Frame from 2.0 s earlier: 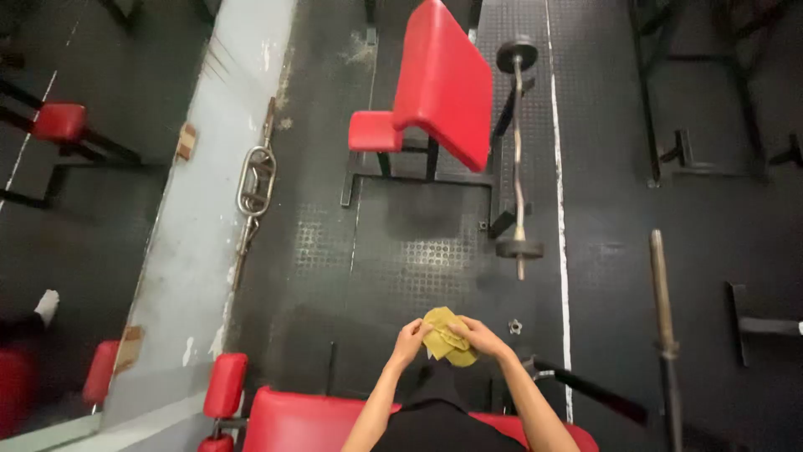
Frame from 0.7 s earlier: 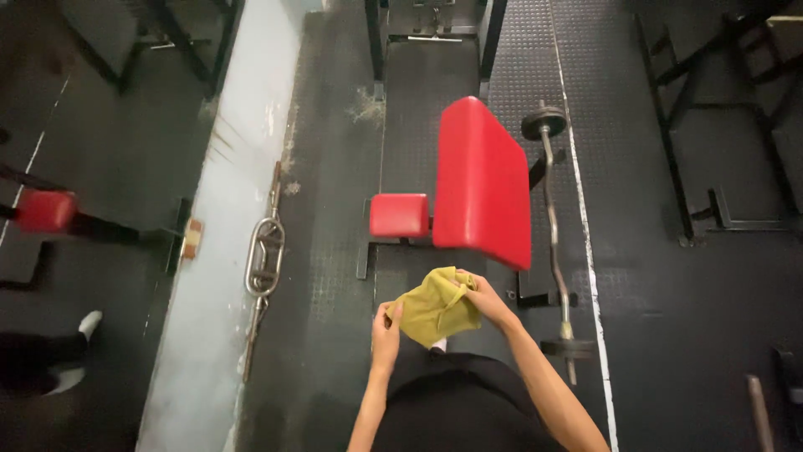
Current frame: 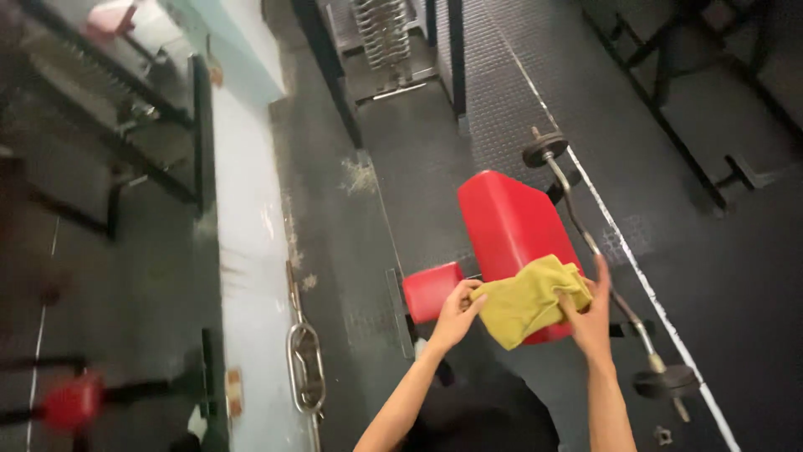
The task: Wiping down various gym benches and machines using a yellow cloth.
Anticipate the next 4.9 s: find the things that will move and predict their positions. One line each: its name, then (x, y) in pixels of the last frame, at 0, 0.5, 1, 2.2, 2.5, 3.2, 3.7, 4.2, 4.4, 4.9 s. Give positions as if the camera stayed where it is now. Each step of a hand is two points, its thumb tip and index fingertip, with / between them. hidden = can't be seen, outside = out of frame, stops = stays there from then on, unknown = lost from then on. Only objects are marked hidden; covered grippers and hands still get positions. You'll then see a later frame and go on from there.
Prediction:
yellow cloth: (531, 301) (541, 274) (540, 263) (543, 225) (537, 225) (530, 194) (553, 226) (553, 226) (552, 222) (542, 206)
left hand: (485, 298)/(483, 285) (532, 254)/(531, 246) (532, 227)/(531, 221) (543, 200)/(553, 200) (544, 196)/(547, 202) (553, 200)/(564, 208) (549, 224)/(572, 233) (553, 215)/(573, 221) (552, 212)/(573, 215) (543, 202)/(556, 206)
right hand: (558, 297)/(603, 258) (528, 275)/(551, 262) (522, 240)/(538, 230) (544, 217)/(540, 208) (534, 218)/(538, 217) (525, 196)/(525, 195) (540, 235)/(543, 233) (546, 224)/(553, 220) (548, 217)/(555, 213) (541, 205)/(543, 208)

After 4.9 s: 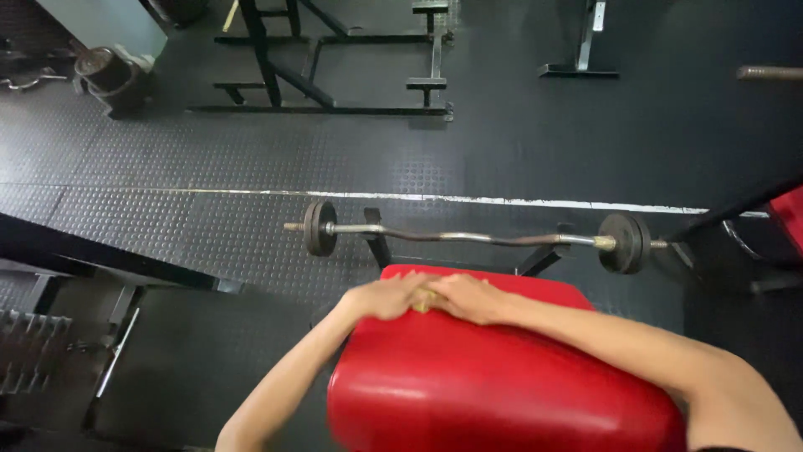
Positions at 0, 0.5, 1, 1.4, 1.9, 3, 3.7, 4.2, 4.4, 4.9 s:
yellow cloth: (427, 300) (384, 309) (380, 373) (395, 294) (407, 293) (547, 353) (536, 309) (500, 354) (493, 321) (490, 375)
left hand: (423, 298)/(433, 280) (398, 334)/(420, 297) (353, 325)/(379, 309) (317, 349)/(398, 336) (357, 357)/(393, 313) (389, 335)/(403, 310) (403, 337)/(423, 323) (395, 338)/(414, 309) stops
right hand: (426, 303)/(428, 298) (405, 317)/(393, 320) (393, 379)/(391, 381) (389, 286)/(384, 293) (398, 289)/(389, 298) (575, 379)/(553, 363) (538, 313)/(515, 294) (504, 392)/(481, 354) (483, 332)/(471, 307) (498, 415)/(466, 379)

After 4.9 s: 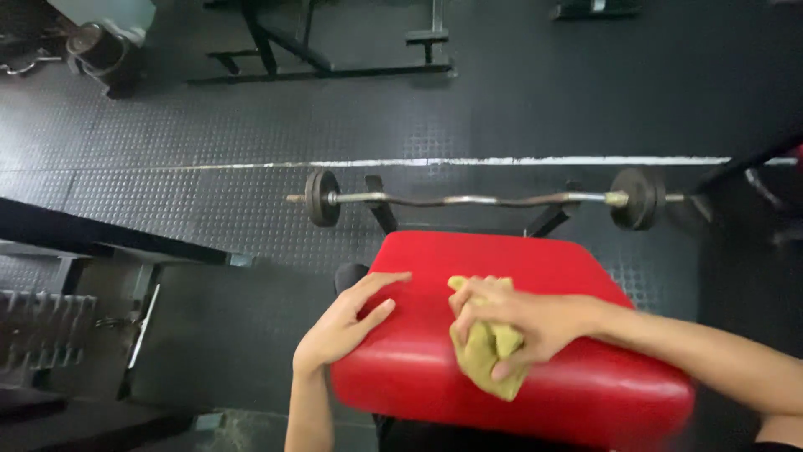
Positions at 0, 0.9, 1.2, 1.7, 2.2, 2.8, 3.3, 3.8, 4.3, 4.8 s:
yellow cloth: (488, 339) (529, 340) (518, 259) (550, 287) (547, 309) (487, 265) (540, 276) (491, 302) (472, 238) (530, 272)
left hand: (390, 307)/(405, 278) (435, 263)/(437, 254) (433, 260)/(437, 253) (431, 258)/(435, 250) (431, 258)/(435, 250) (430, 257)/(435, 249) (431, 259)/(433, 250) (432, 261)/(433, 251) (424, 259)/(423, 239) (427, 258)/(431, 249)
right hand: (497, 377)/(463, 344) (530, 384)/(499, 328) (512, 260)/(503, 242) (555, 278)/(538, 268) (539, 316)/(513, 284) (472, 265)/(461, 253) (565, 277)/(507, 252) (529, 297)/(464, 288) (493, 243)/(448, 230) (540, 281)/(535, 260)

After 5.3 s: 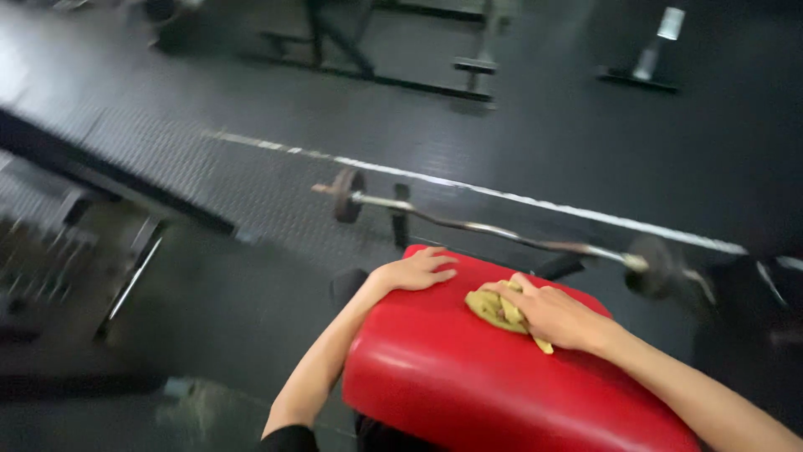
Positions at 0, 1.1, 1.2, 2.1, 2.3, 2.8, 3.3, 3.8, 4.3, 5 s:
yellow cloth: (506, 310) (429, 307) (412, 289) (546, 352) (571, 351) (580, 297) (568, 345) (536, 402) stops
left hand: (453, 274)/(453, 261) (435, 234)/(448, 228) (399, 215)/(420, 208) (513, 345)/(520, 304) (563, 374)/(572, 304) (561, 302)/(567, 264) (529, 328)/(522, 318) outside/(535, 393) (537, 445)/(525, 384) (536, 447)/(525, 396)
right hand: (526, 317)/(488, 287) (423, 315)/(402, 295) (408, 294)/(392, 279) (540, 366)/(525, 324) (566, 381)/(581, 311) (592, 313)/(585, 282) (606, 363)/(594, 355) outside/(530, 417) outside/(520, 425) outside/(557, 447)

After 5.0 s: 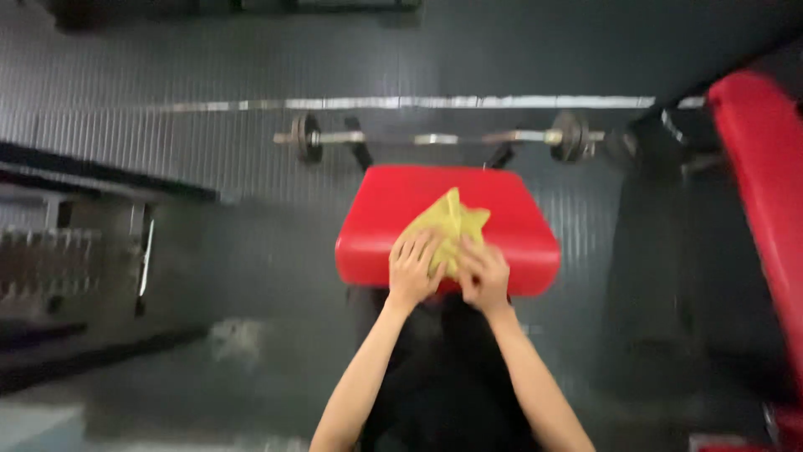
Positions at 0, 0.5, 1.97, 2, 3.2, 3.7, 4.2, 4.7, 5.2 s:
yellow cloth: (443, 236) (436, 249) (318, 269) (316, 269) (293, 216) (144, 226) (115, 184) (12, 117) (91, 143)
left hand: (448, 259)/(440, 236) (437, 284)/(427, 253) (313, 275)/(310, 258) (313, 277)/(310, 261) (284, 236)/(277, 219) (108, 235)/(102, 216) (84, 190)/(86, 177) outside/(6, 126) (103, 144)/(140, 151)
right hand: (459, 262)/(457, 255) (437, 257)/(435, 245) (307, 238)/(303, 234) (307, 237)/(304, 233) (339, 191)/(331, 174) (171, 213)/(179, 175) (120, 165)/(121, 127) (22, 107)/(21, 93) (43, 122)/(83, 70)

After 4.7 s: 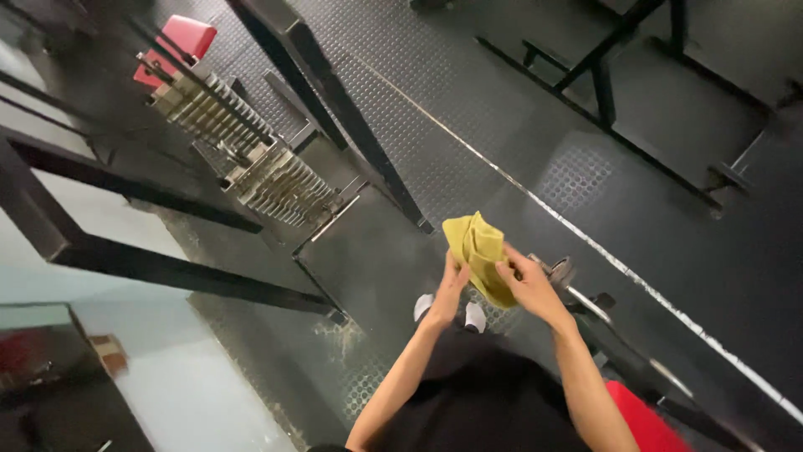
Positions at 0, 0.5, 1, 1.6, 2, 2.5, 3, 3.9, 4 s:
yellow cloth: (479, 257) (500, 302) (513, 389) outside outside outside outside outside outside
left hand: (468, 261)/(456, 242) (493, 289)/(495, 290) (522, 387)/(528, 361) outside outside outside outside outside outside
right hand: (499, 267)/(497, 244) (517, 307)/(569, 284) (533, 402)/(552, 400) outside outside outside outside outside outside

